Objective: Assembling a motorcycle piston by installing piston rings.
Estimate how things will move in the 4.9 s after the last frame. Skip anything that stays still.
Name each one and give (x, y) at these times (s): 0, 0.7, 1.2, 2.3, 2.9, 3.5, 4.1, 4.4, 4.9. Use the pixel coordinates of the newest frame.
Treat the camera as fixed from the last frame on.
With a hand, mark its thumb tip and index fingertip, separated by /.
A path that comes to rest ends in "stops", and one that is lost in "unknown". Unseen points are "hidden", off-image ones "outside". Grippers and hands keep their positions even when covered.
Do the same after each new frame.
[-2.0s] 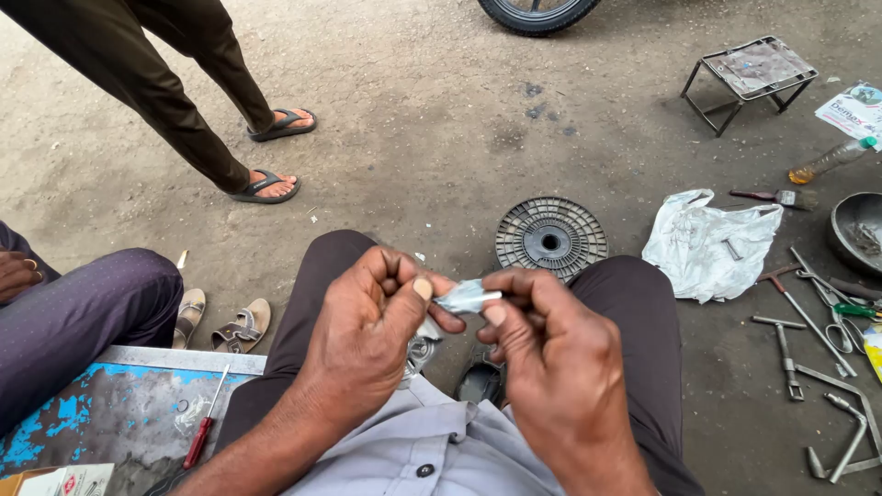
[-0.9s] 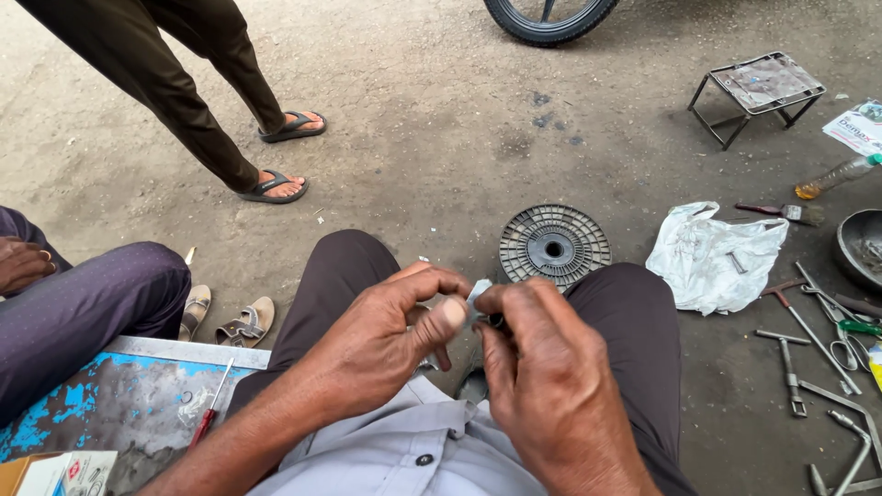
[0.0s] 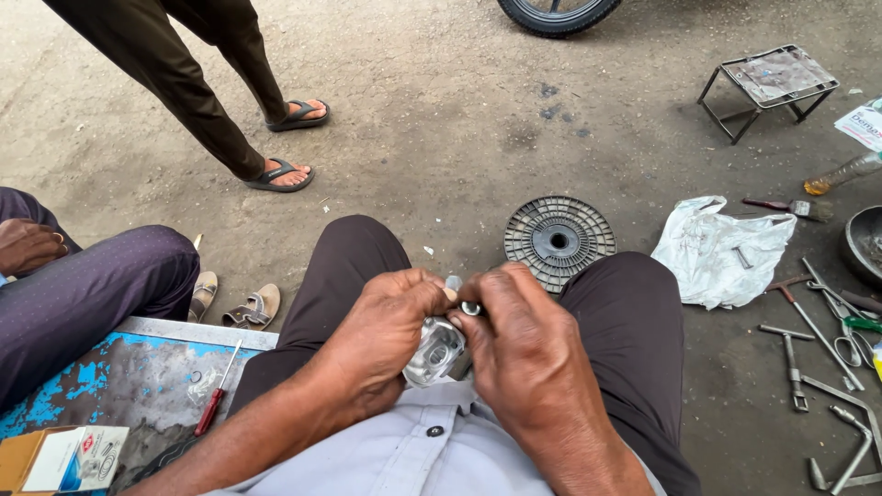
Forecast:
silver piston: (436, 351) (432, 353) (440, 348) hidden (431, 345) hidden hidden hidden (424, 284)
steel piston pin: (470, 307) (474, 316) (458, 318) (477, 322) (467, 316) (487, 327) (443, 317) (504, 290) (515, 281)
small clear plastic wrapper: (452, 285) hidden hidden (465, 306) (454, 305) (466, 294) (447, 307) (418, 278) (459, 332)
left hand: (448, 291)/(453, 298) (458, 309)/(460, 316) (447, 294)/(451, 306) (461, 307)/(456, 314) (444, 292)/(452, 306) (483, 310)/(453, 309) (440, 281)/(433, 289) (397, 243)/(388, 251) (376, 180)/(452, 239)
right hand: (454, 316)/(467, 299) (463, 328)/(471, 311) (466, 323)/(460, 300) (471, 331)/(482, 316) (470, 315)/(475, 323) (474, 327)/(492, 322) (445, 317)/(470, 358) (501, 304)/(492, 328) (507, 294)/(505, 278)

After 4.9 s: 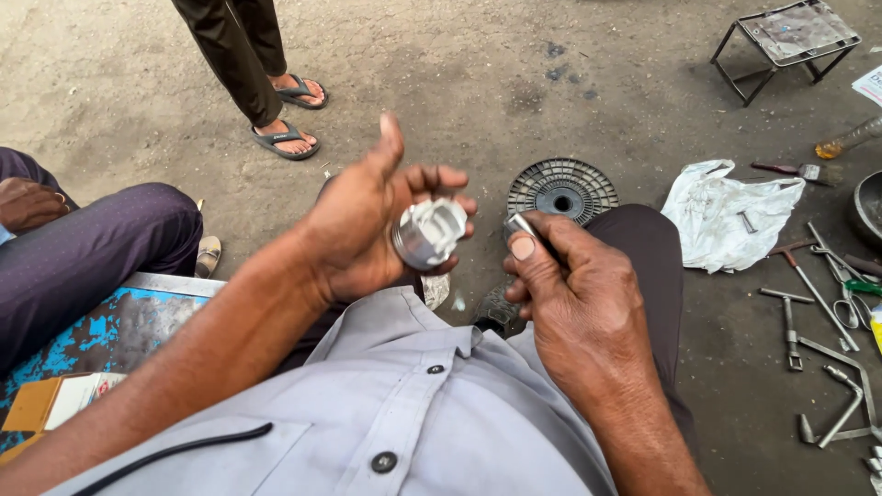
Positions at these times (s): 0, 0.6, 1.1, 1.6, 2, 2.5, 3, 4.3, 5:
silver piston: (429, 233) (473, 232) (434, 190) (451, 203) (454, 212) (439, 223) (444, 235) (463, 240) (461, 243)
steel piston pin: (522, 227) (522, 217) (509, 228) (501, 225) (498, 235) (485, 245) (488, 261) (482, 247) hidden
left hand: (379, 122)/(458, 187) (497, 276)/(513, 185) (388, 150)/(458, 175) (411, 159)/(470, 188) (419, 169)/(468, 194) (429, 177)/(465, 218) (435, 189)/(459, 233) (487, 210)/(481, 217) (489, 213)/(485, 222)
right hand: (514, 238)/(511, 225) (518, 226)/(499, 213) (494, 235)/(516, 222) (485, 236)/(509, 219) (481, 245)/(499, 234) (471, 250)/(489, 251) (470, 267)/(495, 267) (500, 244)/(519, 291) (478, 246)/(481, 270)

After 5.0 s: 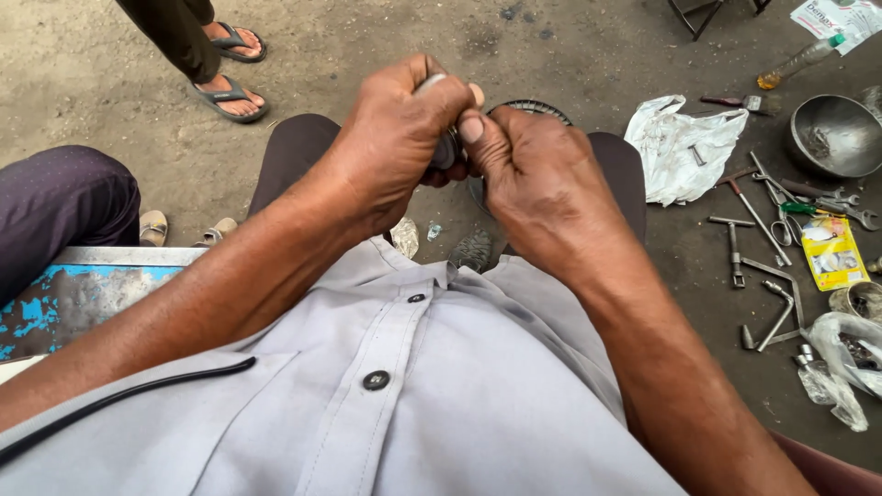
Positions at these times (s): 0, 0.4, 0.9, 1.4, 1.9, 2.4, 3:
silver piston: (441, 127) (455, 122) (474, 108) (481, 96) (494, 108) (495, 167) (502, 144)
steel piston pin: hidden hidden hidden (507, 107) (540, 123) (529, 197) (539, 170)
left hand: (469, 86)/(464, 103) (437, 37)/(478, 98) (451, 27)/(484, 110) (434, 38)/(508, 95) (441, 51)/(513, 102) (460, 107)/(513, 128) (446, 68)/(499, 90)
right hand: (461, 112)/(464, 153) (504, 89)/(502, 147) (525, 96)/(540, 153) (531, 83)/(531, 144) (678, 37)/(671, 22) (446, 213)/(481, 120) (610, 149)/(590, 116)

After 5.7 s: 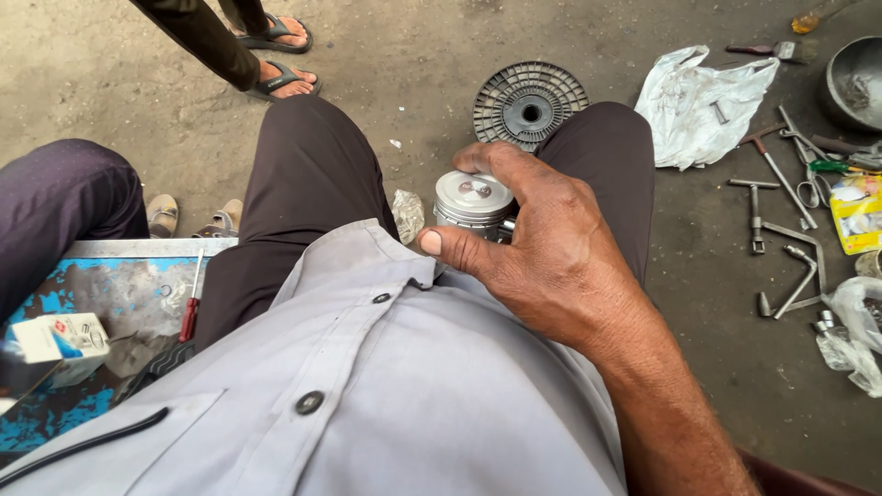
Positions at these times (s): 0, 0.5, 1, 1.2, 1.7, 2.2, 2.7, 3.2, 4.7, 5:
silver piston: (473, 205) (470, 211) (453, 157) (374, 150) (361, 187) (173, 222) (173, 232) (173, 243) stops
steel piston pin: (507, 227) (501, 231) (479, 185) (407, 168) (391, 218) hidden hidden hidden hidden hidden
blue plastic packet: hidden hidden (74, 89) (267, 53) (410, 73) (458, 103) (507, 58) (509, 3) (496, 10) (495, 26)
thin steel piston rings: hidden hidden hidden hidden hidden (498, 75) (537, 70) (557, 13) hidden hidden
right hand: (419, 244)/(451, 171) (415, 248)/(447, 178) (395, 188)/(424, 137) (306, 202)/(354, 82) (352, 115)/(413, 52) (496, 65)/(490, 82) (546, 66)/(531, 52) (593, 3)/(587, 35) (508, 83)/(504, 76) (519, 80)/(512, 66)

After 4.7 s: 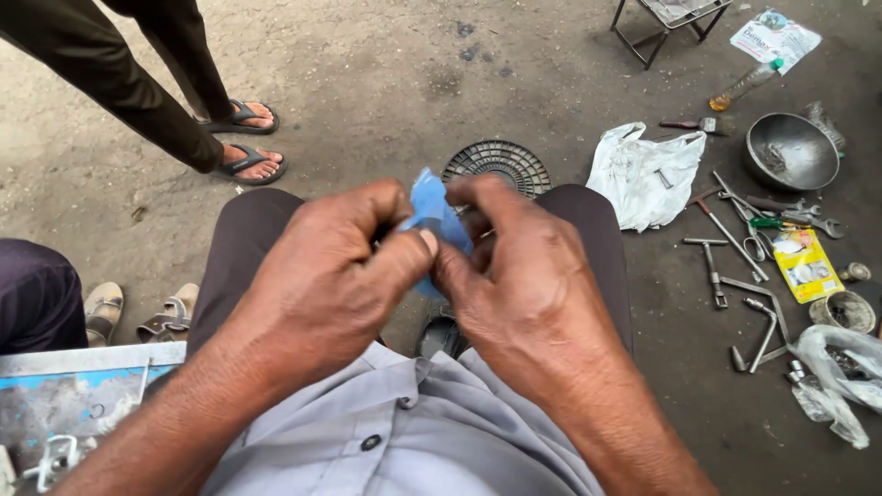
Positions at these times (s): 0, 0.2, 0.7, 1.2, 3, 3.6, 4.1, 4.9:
blue plastic packet: (434, 223) (438, 233) (454, 213) (434, 198) (52, 405) (45, 425) stops
thin steel piston rings: hidden hidden hidden hidden (499, 225) (455, 248) (429, 251) (445, 284)
left hand: (424, 224)/(392, 264) (427, 260)/(401, 277) (375, 188)/(428, 178) (381, 194)/(401, 193) (21, 394)/(7, 387) (84, 301)/(97, 291) (387, 217)/(444, 226) (410, 262)/(453, 241)
right hand: (458, 237)/(454, 227) (470, 233)/(462, 216) (475, 216)/(463, 198) (463, 240)/(470, 213) (535, 231)/(527, 238) (490, 250)/(483, 262) (430, 285)/(437, 267) (467, 263)/(473, 253)

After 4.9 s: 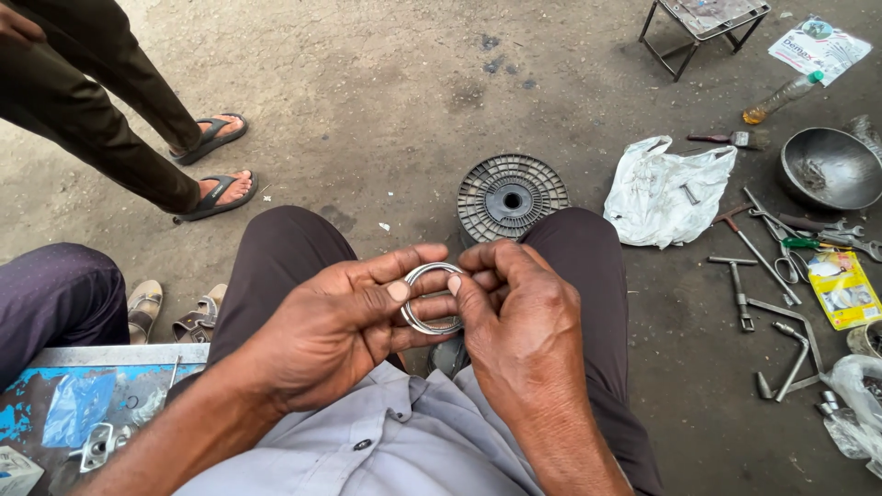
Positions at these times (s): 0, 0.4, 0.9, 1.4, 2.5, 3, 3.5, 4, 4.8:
thin steel piston rings: (436, 298) (437, 288) (438, 289) (425, 289) (370, 317) (382, 307) (383, 304) (427, 271) (286, 306)
wavy bronze expander ring: hidden hidden hidden hidden hidden hidden hidden (347, 280) (370, 313)
left hand: (401, 278)/(446, 256) (407, 275)/(432, 251) (409, 280)/(426, 274) (400, 280)/(413, 283) (247, 306)/(269, 291) (338, 288)/(377, 289) (335, 286)/(359, 301) (313, 275)/(337, 285) (270, 295)/(287, 303)
right hand: (457, 278)/(464, 268) (465, 269)/(467, 270) (463, 263)/(469, 274) (444, 283)/(441, 283) (394, 298)/(405, 308) (401, 288)/(410, 294) (404, 280)/(413, 289) (449, 263)/(453, 272) (382, 299)/(381, 304)

